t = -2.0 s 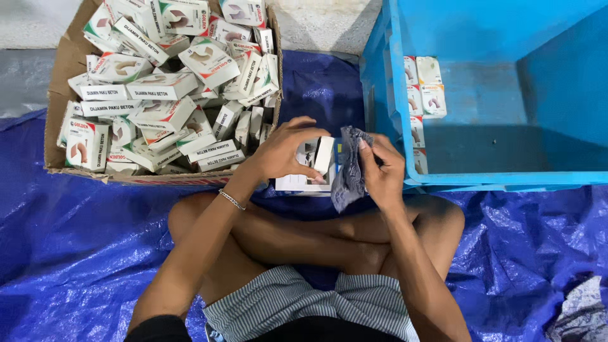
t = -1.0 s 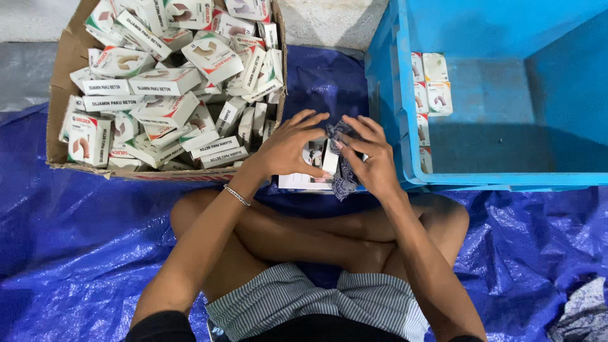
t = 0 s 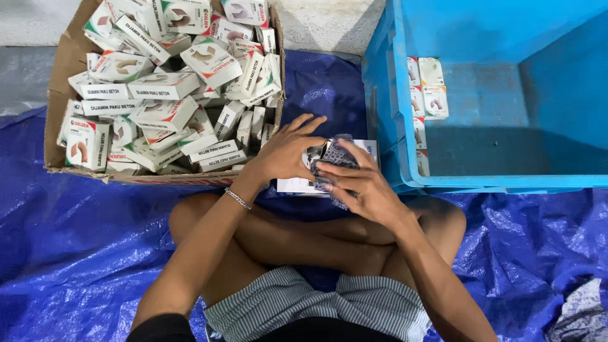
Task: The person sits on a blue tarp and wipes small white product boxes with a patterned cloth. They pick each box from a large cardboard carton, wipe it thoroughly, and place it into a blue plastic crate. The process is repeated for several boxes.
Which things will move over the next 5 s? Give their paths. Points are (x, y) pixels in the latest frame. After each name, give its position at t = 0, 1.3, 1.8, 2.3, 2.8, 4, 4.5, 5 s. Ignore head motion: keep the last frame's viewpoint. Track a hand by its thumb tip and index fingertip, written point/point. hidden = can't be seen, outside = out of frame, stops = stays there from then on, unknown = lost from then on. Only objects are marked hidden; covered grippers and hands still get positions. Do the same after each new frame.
left hand: (315, 184)/(325, 147) (326, 185)/(329, 151) (323, 182)/(323, 147) (320, 180)/(323, 147) (322, 181)/(321, 144) (322, 181)/(324, 144) (314, 181)/(329, 140) (324, 186)/(327, 132)
right hand: (328, 188)/(320, 181) (332, 168)/(335, 175) (328, 180)/(321, 180) (327, 182)/(327, 191) (324, 183)/(324, 193) (344, 152)/(349, 172) (334, 167)/(338, 180) (338, 172)/(341, 184)

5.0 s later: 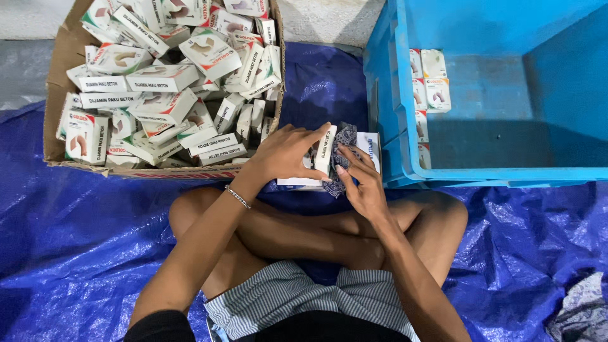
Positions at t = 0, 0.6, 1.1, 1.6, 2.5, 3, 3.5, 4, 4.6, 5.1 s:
small white product box: (324, 150) (322, 155) (319, 162) (319, 162) (309, 159) stops
dark blue patterned cloth: (341, 159) (354, 148) (335, 152) (334, 154) (330, 157) stops
left hand: (325, 179)/(327, 125) (318, 189)/(329, 129) (319, 186)/(322, 129) (319, 189)/(325, 129) (317, 186)/(328, 131) (308, 175)/(326, 130) (312, 177)/(324, 131) (312, 177)/(323, 130) (307, 175)/(325, 130) (317, 179)/(324, 131)
right hand: (338, 165)/(341, 178) (373, 145)/(361, 149) (332, 152)/(340, 160) (333, 140)/(338, 137) (318, 166)/(327, 158) (318, 171)/(323, 163) stops

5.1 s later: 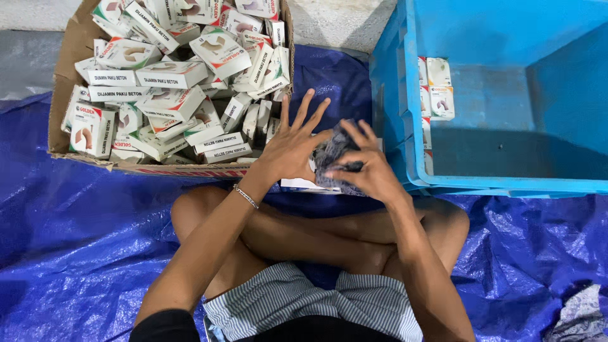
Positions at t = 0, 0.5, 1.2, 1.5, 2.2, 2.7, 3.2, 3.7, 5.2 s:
small white product box: (313, 163) (314, 165) (323, 170) (326, 162) (327, 154) (330, 146) (329, 147) (326, 150) (325, 152)
dark blue patterned cloth: (335, 159) (335, 156) (338, 157) (347, 154) (343, 168) (347, 160) (347, 164) (348, 163) (343, 166)
left hand: (323, 181)/(332, 133) (319, 178)/(329, 133) (328, 188)/(330, 133) (330, 190)/(329, 131) (334, 152)/(322, 148) (329, 167)/(328, 112) (325, 171)/(319, 151) (327, 174)/(332, 131) (328, 176)/(329, 139)
right hand: (324, 175)/(331, 166) (326, 173)/(330, 164) (325, 163)/(334, 154) (336, 135)/(344, 135) (351, 139)/(347, 149) (355, 145)/(351, 144) (349, 153)/(348, 151) (350, 145)/(352, 141) (332, 163)/(340, 154)

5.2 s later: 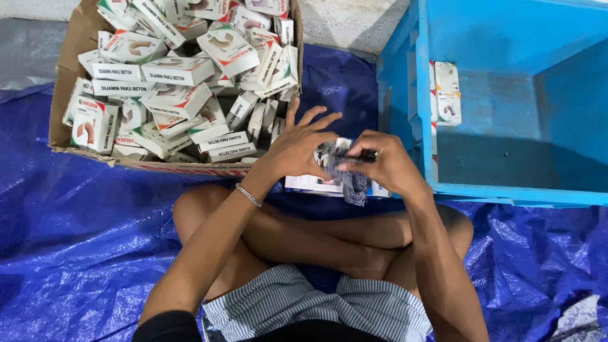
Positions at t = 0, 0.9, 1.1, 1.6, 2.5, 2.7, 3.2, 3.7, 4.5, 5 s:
dark blue patterned cloth: (351, 171) (348, 163) (353, 171) (348, 165) (352, 159) (352, 157) (350, 161) (351, 171) (357, 158) (356, 172)
left hand: (333, 180)/(335, 142) (337, 179)/(333, 142) (333, 179)/(336, 142) (337, 178)/(335, 142) (337, 178)/(337, 141) (338, 178)/(331, 146) (340, 179)/(333, 141) (337, 180)/(335, 143) (339, 182)/(334, 142) (327, 168)/(344, 129)
right hand: (339, 167)/(348, 158) (339, 150)/(356, 145) (337, 161)/(357, 157) (340, 151)/(358, 150) (345, 137)/(366, 137) (345, 136)/(365, 136) (342, 144)/(363, 140) (338, 160)/(358, 153) (352, 129)/(369, 136) (355, 147)/(362, 146)

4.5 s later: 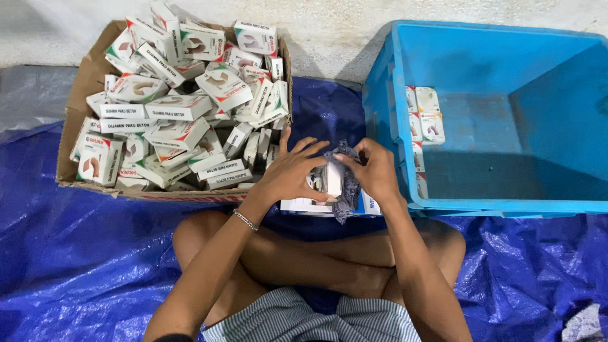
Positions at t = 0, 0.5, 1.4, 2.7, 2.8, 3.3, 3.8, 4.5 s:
dark blue patterned cloth: (347, 180) (347, 193) (359, 204) (345, 193) (345, 187) (343, 188) (349, 183) (335, 192)
left hand: (332, 203)/(325, 165) (320, 190)/(333, 153) (324, 209)/(331, 153) (324, 212)/(323, 160) (325, 211)/(323, 159) (325, 211)/(326, 158) (329, 212)/(336, 151) (315, 189)/(328, 159)
right hand: (340, 152)/(357, 158) (344, 169)/(351, 168) (348, 178)/(355, 177) (329, 173)/(341, 166) (331, 161)/(345, 159) (329, 169)/(344, 164) (346, 154)/(350, 164) (327, 186)/(339, 179)

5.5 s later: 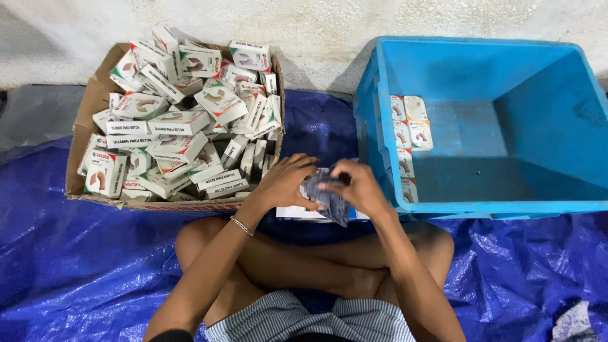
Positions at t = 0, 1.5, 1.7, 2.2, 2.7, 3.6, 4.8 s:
small white product box: (312, 184) (317, 183) (316, 185) (315, 183) (314, 184) (317, 184) (443, 148)
dark blue patterned cloth: (329, 195) (340, 204) (345, 214) (342, 214) (342, 210) (341, 191) (352, 208)
left hand: (319, 211)/(316, 174) (321, 194)/(316, 180) (320, 193)/(317, 170) (327, 186)/(314, 160) (319, 211)/(309, 164) (315, 209)/(313, 164) (431, 174)/(445, 125)
right hand: (321, 186)/(333, 180) (331, 183)/(329, 180) (331, 195)/(334, 189) (332, 193)/(334, 190) (338, 189)/(342, 186) (339, 177)/(344, 169) (452, 182)/(468, 124)

